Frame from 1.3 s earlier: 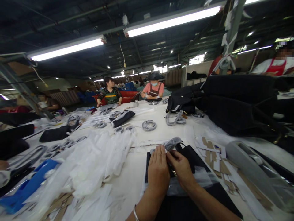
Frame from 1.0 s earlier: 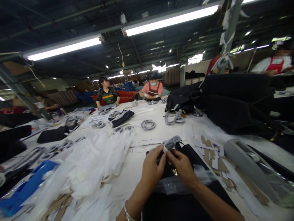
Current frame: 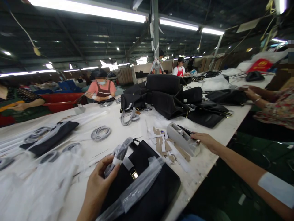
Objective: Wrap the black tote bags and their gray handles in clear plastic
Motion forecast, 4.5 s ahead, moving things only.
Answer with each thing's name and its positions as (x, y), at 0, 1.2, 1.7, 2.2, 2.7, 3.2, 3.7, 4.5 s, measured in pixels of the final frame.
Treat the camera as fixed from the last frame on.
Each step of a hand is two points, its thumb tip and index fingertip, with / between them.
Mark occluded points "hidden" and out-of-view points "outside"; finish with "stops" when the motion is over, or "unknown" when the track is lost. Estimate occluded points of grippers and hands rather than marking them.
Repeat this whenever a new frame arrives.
coiled gray strap with white band: (119, 156) (118, 154) (125, 150) (127, 150) (128, 151) (127, 150) (126, 141) (118, 140)
piece of clear tape: hidden (204, 145) (126, 164) (123, 160) (124, 155) (119, 156) hidden hidden
left hand: (118, 165)/(113, 159) (117, 162)/(112, 156) (120, 160)/(117, 156) (120, 164)/(116, 157) (121, 162)/(118, 156) (121, 161)/(118, 155) (116, 147)/(115, 143) (107, 171)/(110, 167)
right hand: (190, 134)/(190, 139) (202, 149)/(202, 151) (129, 164)/(129, 163) (125, 159)/(124, 162) (129, 157)/(128, 160) (119, 155)/(121, 147) (120, 150)/(118, 146) (150, 168)/(147, 160)

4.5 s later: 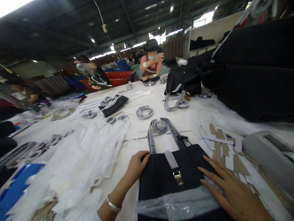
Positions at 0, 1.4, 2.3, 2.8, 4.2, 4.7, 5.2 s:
black tote bag with plastic-wrapped clasp strap: (181, 190) (178, 176) (177, 175) (177, 176) hidden hidden (177, 186)
left hand: (149, 155)/(152, 152) (175, 146)/(178, 139) (177, 147)/(178, 148) (180, 141)/(181, 154) unknown
right hand: (203, 183)/(198, 168) (176, 130)/(179, 139) (181, 138)/(178, 136) (184, 142)/(180, 138) unknown

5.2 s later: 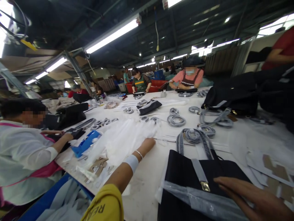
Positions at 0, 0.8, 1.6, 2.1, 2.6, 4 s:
brown hang tag with string: hidden (151, 143) (188, 157) (205, 169) (193, 160) (224, 164)
left hand: (156, 145)/(155, 142) (161, 120)/(159, 121) (195, 138)/(190, 134) (210, 151)/(210, 154) (198, 139)/(196, 142) (216, 155)/(211, 147)

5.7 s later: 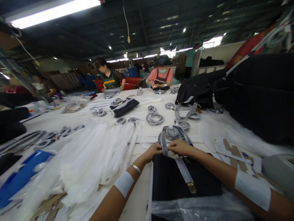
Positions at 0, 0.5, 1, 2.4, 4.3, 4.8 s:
brown hang tag with string: (172, 153) (165, 154) (168, 151) (147, 159) (174, 167) (174, 167)
left hand: (169, 153)/(170, 152) (158, 148)/(160, 146) (160, 147)/(159, 139) (151, 158)/(148, 147) unknown
right hand: (165, 148)/(172, 153) (172, 146)/(166, 148) (169, 150)/(165, 148) (168, 157)/(162, 152) unknown

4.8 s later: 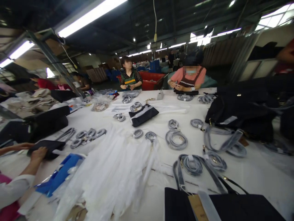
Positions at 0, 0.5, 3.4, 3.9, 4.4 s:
black tote bag with plastic-wrapped clasp strap: hidden (166, 129) (144, 112) stops
coiled gray strap with white band: (192, 165) (133, 103) (137, 107) (137, 107) hidden
brown hang tag with string: (198, 207) (157, 125) hidden hidden hidden

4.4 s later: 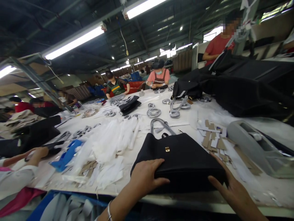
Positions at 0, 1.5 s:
black tote bag with gold clasp: (172, 160) (165, 155)
left hand: (169, 183)/(165, 160) (155, 112)/(155, 114)

